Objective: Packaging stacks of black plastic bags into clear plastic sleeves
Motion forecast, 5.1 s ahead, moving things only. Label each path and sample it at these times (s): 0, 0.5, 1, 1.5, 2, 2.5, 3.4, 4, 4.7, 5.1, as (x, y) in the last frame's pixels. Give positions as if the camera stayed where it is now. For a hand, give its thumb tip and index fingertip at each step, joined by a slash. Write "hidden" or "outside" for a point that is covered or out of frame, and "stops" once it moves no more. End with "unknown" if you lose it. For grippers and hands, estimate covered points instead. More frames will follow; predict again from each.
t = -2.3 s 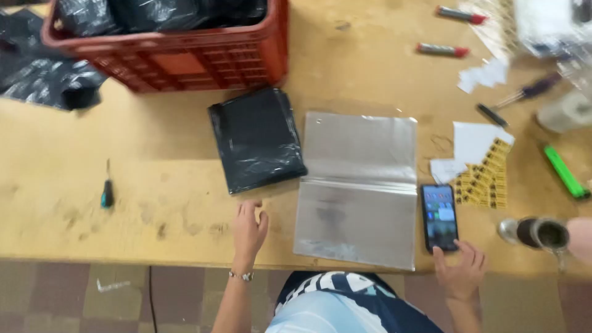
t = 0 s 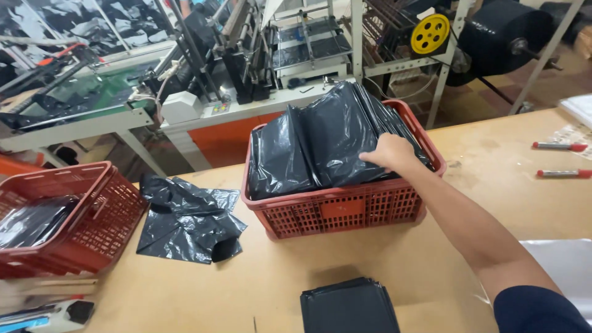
stack of folded black plastic bags: (349, 310) (349, 310) (349, 310) (349, 310) (349, 310) (347, 316) outside (329, 294) stops
bundle of folded black plastic bags: (340, 134) (344, 128) (395, 206) (354, 326) outside outside (319, 286) (323, 288) (322, 289) (317, 286)
small teal-handled screwdriver: (254, 325) (254, 325) (254, 325) (254, 325) outside (250, 299) stops
right hand: (359, 157)/(383, 153) (354, 133)/(367, 122) (427, 163)/(426, 151) outside/(396, 328) outside outside (358, 308)/(370, 290) (367, 300)/(375, 291) (359, 304)/(374, 293) (343, 301)/(350, 303)

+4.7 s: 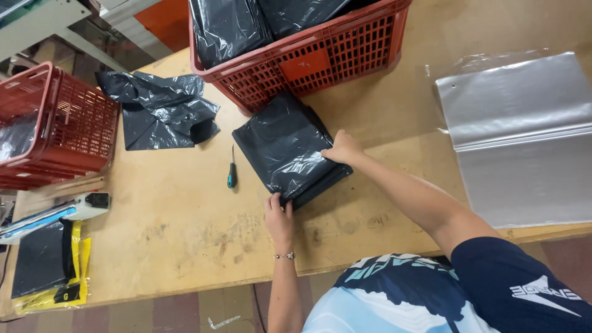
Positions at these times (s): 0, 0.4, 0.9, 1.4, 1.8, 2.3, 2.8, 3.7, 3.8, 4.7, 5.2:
bundle of folded black plastic bags: (287, 146) (280, 143) (306, 188) (387, 160) (393, 165) (393, 165) (393, 165) (398, 162) (396, 168) (376, 172) (376, 172)
left hand: (290, 202)/(279, 193) (298, 188)/(279, 174) (302, 234)/(306, 222) (300, 206)/(299, 193) (300, 204)/(293, 190) (294, 199)/(293, 189) (283, 188)/(289, 178) (375, 217)/(381, 207) (345, 204)/(349, 190) (338, 170)/(333, 167) (458, 120)/(456, 114)
right hand: (321, 153)/(338, 143) (308, 154)/(315, 155) (319, 159)/(321, 150) (403, 138)/(406, 125) (352, 161)/(344, 149) (326, 167)/(322, 166) (326, 141)/(317, 159) (420, 137)/(429, 125) (423, 143)/(438, 131) (474, 152)/(478, 140) (548, 86)/(552, 79)

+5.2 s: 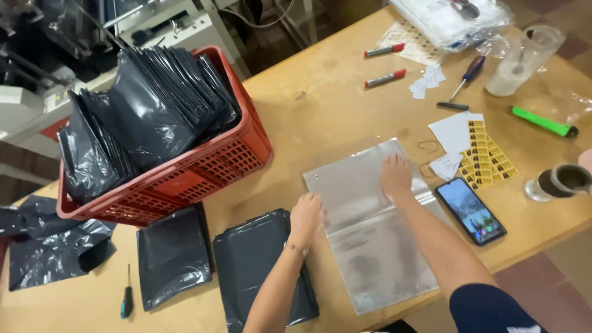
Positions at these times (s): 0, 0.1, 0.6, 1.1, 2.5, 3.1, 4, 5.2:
clear plastic sleeve: (375, 222) (375, 222) (379, 223) (381, 222) (241, 212) (248, 224) (259, 256) (216, 205)
left hand: (320, 210)/(318, 204) (324, 195)/(319, 186) (315, 177)/(314, 176) (318, 182)/(317, 177) (222, 243)/(223, 241) (249, 289)/(248, 282) (250, 298)/(243, 295) (181, 240)/(179, 244)
right hand: (385, 167)/(387, 160) (385, 167)/(387, 160) (382, 159)/(384, 161) (381, 164)/(381, 162) (284, 291)/(274, 267) (256, 279)/(266, 280) (257, 291)/(264, 285) (269, 188)/(270, 185)

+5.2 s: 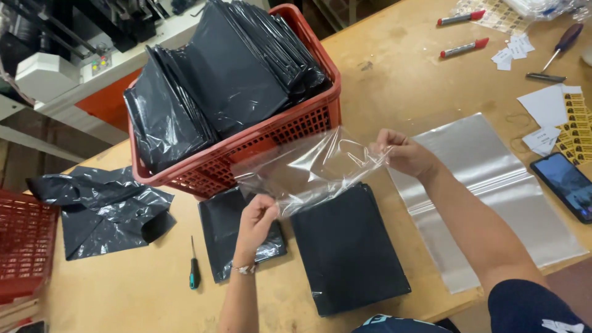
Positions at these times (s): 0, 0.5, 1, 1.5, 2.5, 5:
bundle of folded black plastic bags: (350, 250) (350, 250) (350, 250) (350, 250) (358, 269) (328, 237)
clear plastic sleeve: (313, 171) (311, 175) (312, 184) (322, 193) (342, 220) (333, 243)
left hand: (278, 207)/(275, 211) (291, 218)/(287, 207) (298, 233)/(297, 233) (300, 233)/(303, 238) (300, 252)/(301, 257) unknown
right hand: (380, 152)/(380, 150) (369, 183)/(367, 182) (360, 196)/(357, 193) (379, 199)/(378, 207) (387, 217)/(386, 212) (535, 141)/(558, 131)

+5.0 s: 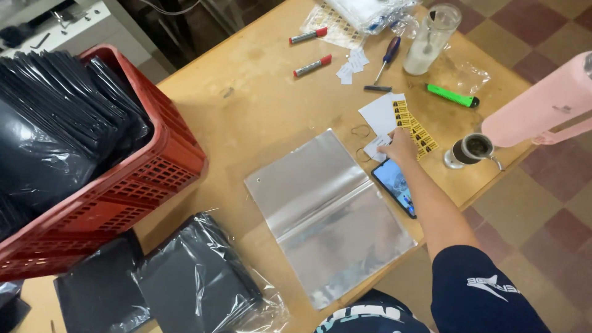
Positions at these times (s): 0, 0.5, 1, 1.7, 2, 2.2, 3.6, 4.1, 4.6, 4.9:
bundle of folded black plastic bags: (196, 280) (196, 280) (196, 280) (196, 280) (196, 280) (196, 280) (193, 298) (198, 308) outside outside
clear plastic sleeve: (208, 285) (208, 285) (210, 299) (181, 325) outside outside (193, 322) outside outside outside
small white paper label: (379, 148) (378, 145) (388, 139) outside (181, 287) (181, 287) (180, 291) (184, 294) outside outside
right hand: (376, 149)/(392, 136) (386, 140)/(389, 134) (396, 136)/(399, 141) outside outside (312, 301)/(312, 296) (329, 207)/(321, 186) (223, 274)/(234, 279) outside outside

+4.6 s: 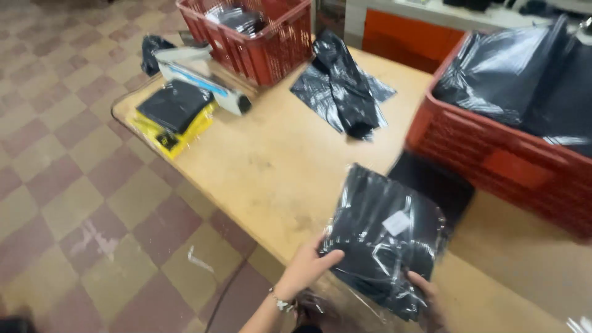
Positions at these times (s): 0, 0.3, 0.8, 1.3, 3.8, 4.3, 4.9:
bundle of folded black plastic bags: (384, 239) (298, 172) (288, 149) (284, 145) (281, 124) stops
clear plastic sleeve: (382, 248) (295, 185) (286, 159) (280, 154) (279, 127) stops
small white paper label: (397, 223) (302, 153) (291, 128) (288, 125) (287, 120) stops
left hand: (341, 253)/(343, 234) (260, 166)/(258, 173) (245, 138)/(249, 149) (243, 136)/(247, 146) unknown
right hand: (409, 273)/(400, 273) (323, 181)/(324, 180) (311, 152)/(312, 158) (304, 149)/(304, 156) outside outside outside

